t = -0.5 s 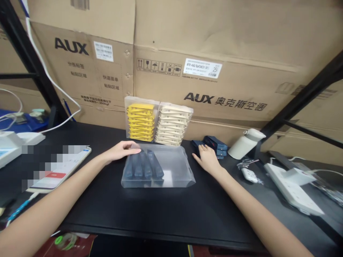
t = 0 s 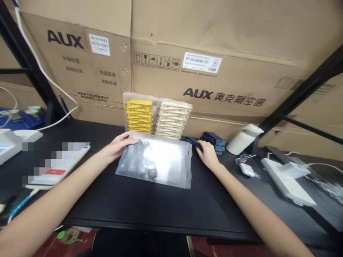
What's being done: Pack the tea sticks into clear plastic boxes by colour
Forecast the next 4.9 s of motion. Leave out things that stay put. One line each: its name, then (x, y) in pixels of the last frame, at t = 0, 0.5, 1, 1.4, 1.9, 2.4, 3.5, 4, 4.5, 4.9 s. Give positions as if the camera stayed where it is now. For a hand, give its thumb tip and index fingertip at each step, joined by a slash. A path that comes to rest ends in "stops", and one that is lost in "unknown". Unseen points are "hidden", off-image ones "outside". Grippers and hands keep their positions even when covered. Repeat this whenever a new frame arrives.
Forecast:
clear plastic box: (155, 161) (151, 149) (154, 150) (157, 152) (161, 157) (161, 159) (166, 162) (169, 169) (168, 170) (168, 161)
dark blue tea stick: (195, 143) (204, 140) (198, 148) (181, 151) (190, 158) (175, 168) (171, 164) (164, 171) (167, 172) (165, 164)
left hand: (140, 141)/(139, 135) (135, 135)/(133, 131) (136, 135)/(133, 131) (138, 137)/(135, 132) (141, 140)/(137, 130) (143, 142)/(139, 131) (145, 142)/(142, 135) (149, 147)/(146, 135) (150, 151)/(147, 136) (147, 147)/(145, 137)
right hand: (197, 147)/(195, 142) (206, 138)/(207, 143) (197, 144)/(199, 146) (190, 152)/(182, 149) (198, 157)/(197, 164) (185, 165)/(183, 169) (193, 156)/(175, 161) (185, 166)/(171, 174) (180, 165)/(171, 166) (189, 155)/(181, 155)

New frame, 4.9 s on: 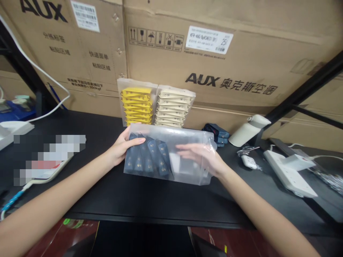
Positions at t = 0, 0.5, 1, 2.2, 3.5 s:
clear plastic box: (168, 154) (152, 134) (154, 138) (155, 143) (162, 156)
dark blue tea stick: (165, 158) (153, 137) (155, 142) (158, 148) (160, 155)
dark blue tea stick: (197, 140) (197, 140) (203, 136) (195, 148) (176, 160)
left hand: (146, 139)/(144, 129) (132, 126)/(129, 123) (134, 128)/(132, 125) (139, 132)/(135, 126) (146, 138)/(144, 132)
right hand: (192, 148)/(182, 148) (196, 146)/(197, 140) (204, 138)/(202, 136) (199, 137)/(199, 145) (183, 168)/(176, 150)

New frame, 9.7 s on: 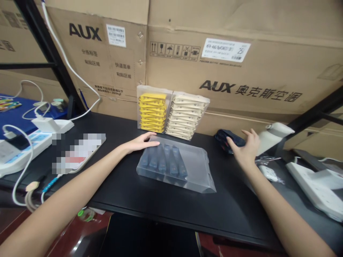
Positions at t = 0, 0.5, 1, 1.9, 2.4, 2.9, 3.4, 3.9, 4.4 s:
clear plastic box: (175, 163) (173, 159) (167, 150) (169, 148) (170, 147) (168, 151) (167, 152) (174, 159) (180, 162)
dark blue tea stick: (174, 161) (172, 158) (167, 150) (166, 148) (167, 148) (166, 150) (165, 152) (171, 158) (173, 161)
dark blue tea stick: (180, 162) (179, 159) (173, 151) (172, 149) (173, 149) (172, 151) (171, 152) (177, 158) (178, 159)
dark blue tea stick: (235, 137) (233, 137) (223, 149) (212, 157) (204, 156) (195, 155) (189, 158) (184, 161) (185, 165)
left hand: (160, 141)/(157, 133) (158, 146)/(157, 140) (153, 138)/(152, 129) (152, 137)/(150, 127) (154, 136)/(150, 127) (153, 137)/(152, 131) (154, 138)/(152, 132) (160, 142)/(157, 136) (164, 145)/(161, 140)
right hand: (229, 137)/(239, 131) (232, 138)/(234, 135) (244, 132)/(233, 141) (211, 144)/(208, 143) unknown

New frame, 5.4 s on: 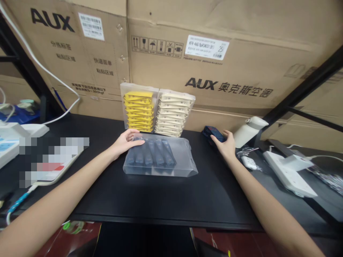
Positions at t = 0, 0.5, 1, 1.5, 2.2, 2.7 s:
clear plastic box: (159, 156) (156, 153) (153, 149) (154, 149) (157, 152) (158, 153)
dark blue tea stick: (158, 154) (156, 152) (153, 147) (153, 146) (155, 150) (157, 151)
dark blue tea stick: (163, 153) (161, 151) (158, 145) (158, 145) (160, 149) (162, 150)
dark blue tea stick: (169, 154) (166, 152) (162, 147) (163, 147) (165, 151) (166, 151)
dark blue tea stick: (216, 133) (215, 126) (195, 147) (195, 147) (187, 149) (180, 152)
left hand: (146, 142)/(140, 134) (142, 139)/(137, 132) (139, 136)/(133, 129) (140, 136)/(133, 130) (142, 139)/(137, 132) (144, 139)/(137, 133)
right hand: (213, 135)/(223, 131) (221, 132)/(218, 130) (197, 141)/(202, 148) (198, 147)/(196, 145) (192, 149)/(191, 147) (186, 153)/(181, 150)

